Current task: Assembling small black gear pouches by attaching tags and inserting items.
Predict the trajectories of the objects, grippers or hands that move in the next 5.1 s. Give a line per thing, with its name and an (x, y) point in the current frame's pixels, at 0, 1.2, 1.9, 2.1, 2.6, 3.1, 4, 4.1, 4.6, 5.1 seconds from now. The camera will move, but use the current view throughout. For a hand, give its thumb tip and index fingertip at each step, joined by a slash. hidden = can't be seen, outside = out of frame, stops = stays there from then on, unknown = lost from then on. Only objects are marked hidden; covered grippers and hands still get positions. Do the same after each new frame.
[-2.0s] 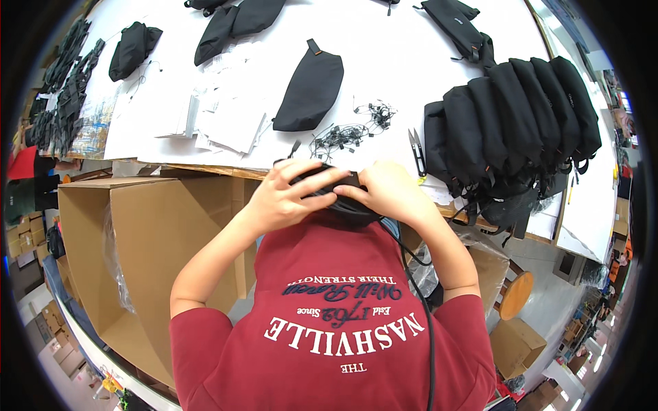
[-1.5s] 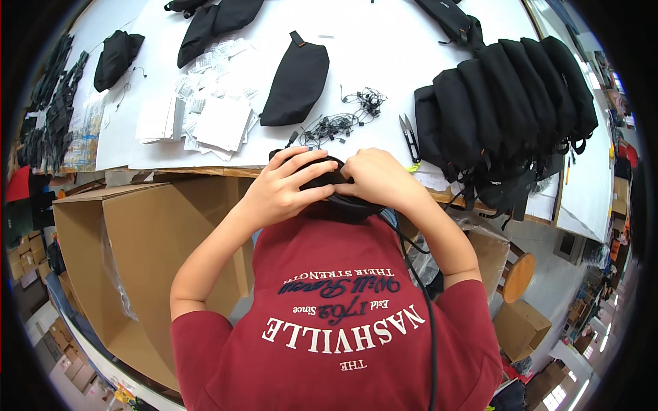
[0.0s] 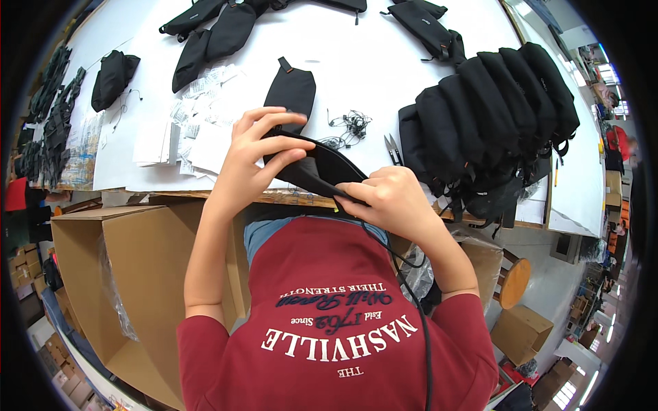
black zippered pouch: (317, 171) (317, 182) (315, 207) (305, 183) (291, 157) (318, 180) (325, 201) (355, 180) (564, 76) (564, 68)
left hand: (302, 157)/(304, 136) (317, 179)/(318, 162) (327, 142)/(339, 145) (300, 109)/(312, 117) (254, 93)/(269, 96) (289, 193)/(276, 152) (269, 200)/(268, 181) (256, 183)/(250, 155) (240, 171)/(212, 144) (233, 159)/(199, 146)
right hand: (347, 200)/(347, 191) (354, 129)/(357, 123) (342, 165)/(343, 157) (326, 211)/(325, 204) (327, 216)/(324, 189) (383, 153)/(356, 151) (383, 213)/(372, 190) (419, 193)/(413, 165) (574, 107)/(582, 93) (472, 102)/(469, 94)

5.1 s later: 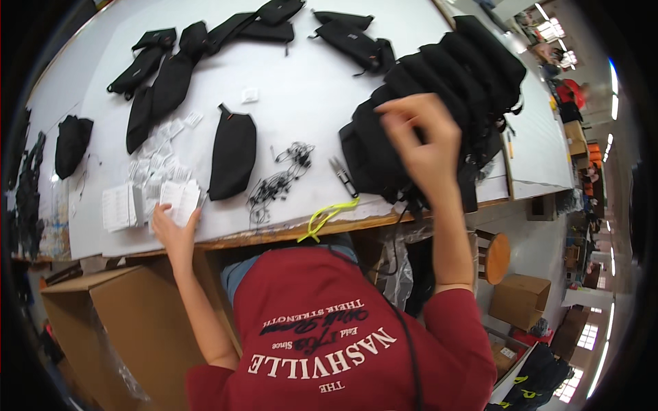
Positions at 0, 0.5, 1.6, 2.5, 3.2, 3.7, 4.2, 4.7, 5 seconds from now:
black and white hang tag: (180, 198) (163, 198) (240, 214) (256, 224) (270, 258) (281, 252) (282, 246) (295, 252) (267, 231)
black tag string: hidden hidden (271, 199) (273, 207) (277, 221) (279, 230) (276, 229) (278, 236) (269, 217)
left hand: (195, 212)/(161, 205) (178, 212)/(152, 206) (250, 223)/(236, 205) (251, 239)/(252, 214) (199, 323)/(199, 327) (272, 232)/(277, 230) (272, 228)/(274, 230) (273, 233)/(276, 233) (257, 214)/(260, 211)
right hand: (399, 113)/(394, 107) (271, 159)/(279, 154) (271, 197)/(273, 196) (274, 212)/(277, 203) (284, 241)/(282, 235) (285, 232)/(285, 225) (285, 231)/(283, 222) (285, 236)/(285, 231) (284, 231)/(287, 228)

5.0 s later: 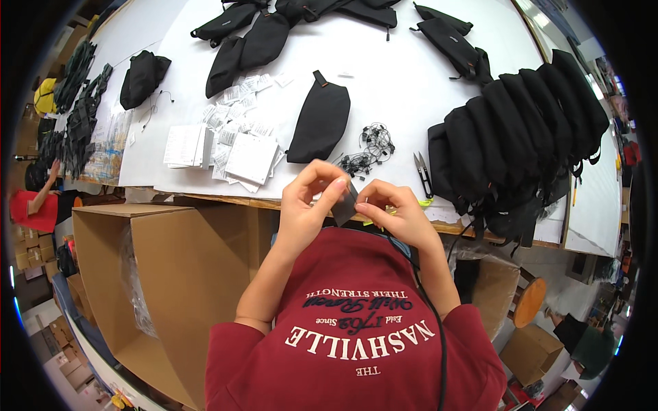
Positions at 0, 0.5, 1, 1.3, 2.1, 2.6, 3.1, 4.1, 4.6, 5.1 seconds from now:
black zippered pouch: (320, 121) (320, 121) (320, 121) (331, 121) (334, 146) (335, 147) (335, 151) (343, 153) stops
black and white hang tag: (344, 203) (349, 206) (369, 204) (362, 212) (386, 213) (363, 217) (340, 220) (339, 215) (344, 217) (346, 215)
black tag string: (351, 190) (356, 190) (362, 190) (365, 190) (390, 191) hidden hidden hidden (354, 200) (348, 201)
left hand: (342, 184)/(346, 182) outside (300, 167)/(307, 132) (298, 144)/(302, 127) (338, 203)/(356, 193) (334, 199)/(335, 192) (334, 199)/(337, 192) (324, 226)/(319, 221) (342, 200)/(344, 196) (355, 201)/(365, 190)
right hand: (359, 208)/(362, 206) (363, 210)/(364, 210) (383, 210)/(383, 209) (375, 213)/(375, 212) (395, 208)/(397, 208) (353, 201)/(353, 196) (349, 204)/(352, 199) unknown

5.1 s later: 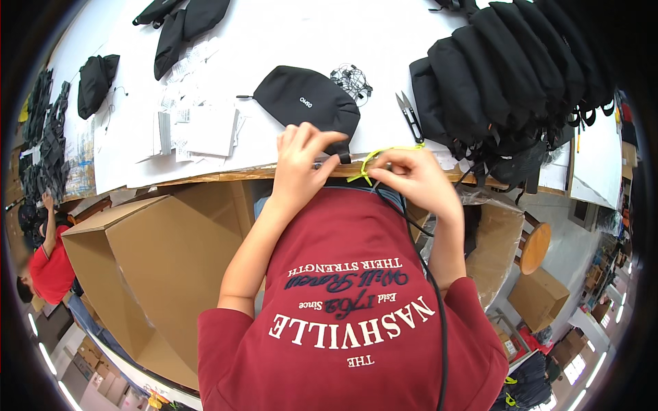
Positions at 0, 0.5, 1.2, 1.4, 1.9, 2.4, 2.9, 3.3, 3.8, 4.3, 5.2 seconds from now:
black zippered pouch: (307, 105) (296, 109) (292, 118) (290, 118) (290, 118) (290, 119) (289, 121) (290, 116) (300, 150) (291, 161) (258, 160)
black and white hang tag: (321, 175) (323, 172) (315, 187) (313, 187) (309, 185) (309, 187) (311, 191) (330, 196) (356, 204) (355, 190) (352, 165)
black tag string: (322, 158) (315, 160) (311, 169) (309, 171) (310, 166) (308, 166) (304, 181) hidden hidden hidden (324, 154)
left hand: (332, 156)/(341, 142) (303, 172)/(303, 159) (274, 165)/(274, 163) (287, 172)/(287, 168) (303, 174)/(301, 170) (302, 176)/(300, 172) (303, 186)/(298, 185) (342, 218)/(339, 215) (303, 177)/(304, 160) (289, 186)/(298, 177) (247, 188)/(238, 185)
right hand: (375, 174)/(376, 173) (323, 166)/(325, 161) (336, 160)/(333, 156) (336, 160)/(331, 155) (317, 160)/(320, 167) (316, 160)/(318, 165) (305, 168)/(312, 173) (293, 157)/(301, 129) (336, 166)/(334, 155) (332, 176)/(327, 165) (339, 202)/(333, 173)

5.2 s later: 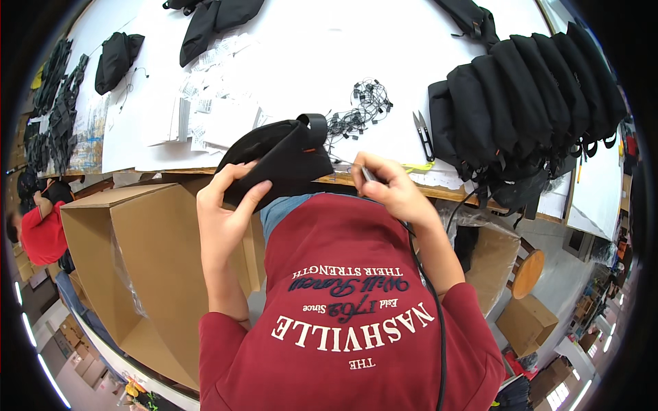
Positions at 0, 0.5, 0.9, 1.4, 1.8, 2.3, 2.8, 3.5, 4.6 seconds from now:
black zippered pouch: (278, 159) (270, 177) (316, 221) (317, 220) (331, 177) (317, 181) (319, 171) (327, 150) (342, 172)
black and white hang tag: (368, 175) (398, 141) (417, 128) (382, 122) (320, 147) hidden hidden hidden hidden
black tag string: (342, 161) (374, 160) (399, 160) hidden hidden hidden hidden hidden hidden
small white desiccant packet: hidden hidden hidden hidden hidden hidden (217, 85) (322, 123) hidden
left hand: (264, 184)/(255, 180) (257, 185)/(245, 188) (300, 230)/(289, 223) (299, 234)/(290, 223) (311, 189)/(307, 179) (281, 127)/(274, 125) (251, 93)/(235, 90) (316, 118)/(309, 108) (346, 164)/(346, 137)
right hand: (352, 208)/(348, 180) (404, 150)/(404, 139) (424, 108)/(402, 108) (397, 105)/(378, 118) (330, 165)/(354, 158) (343, 214)/(359, 193) (352, 197)/(362, 187) (357, 176)/(365, 166) (379, 126)/(386, 115)

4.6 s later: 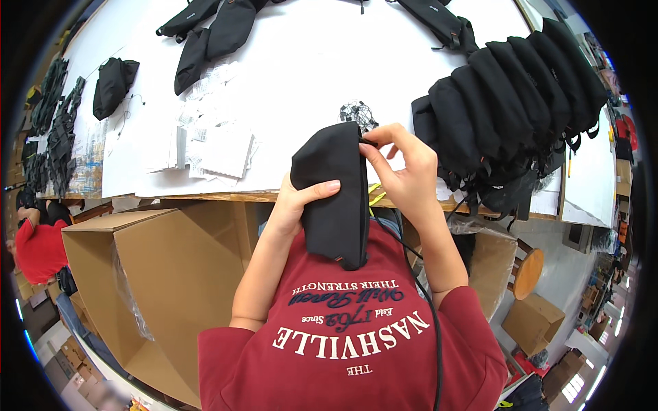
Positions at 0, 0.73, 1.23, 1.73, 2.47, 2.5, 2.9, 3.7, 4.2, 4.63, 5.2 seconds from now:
black zippered pouch: (332, 193) (293, 167) (318, 194) (315, 195) (323, 193) (322, 193) (325, 190) (326, 192) (311, 168) (323, 180) (551, 45)
left hand: (336, 185)/(335, 159) (283, 146)/(296, 144) (304, 174)/(311, 164) (302, 175)/(313, 169) (300, 163)/(318, 171) (299, 164)/(317, 173) (303, 167)/(321, 179) (312, 174)/(320, 187) (277, 161)/(302, 150) (286, 190)/(274, 159) (270, 179)/(259, 147)
right hand: (364, 148)/(370, 136) (346, 225)/(341, 220) (359, 138)/(362, 103) (351, 171)/(343, 139) (352, 178)/(333, 163) (360, 166)/(341, 149) (367, 157)/(348, 137) (377, 181)/(361, 156) (337, 218)/(328, 164) (373, 185)/(371, 148) (573, 138)/(589, 129)

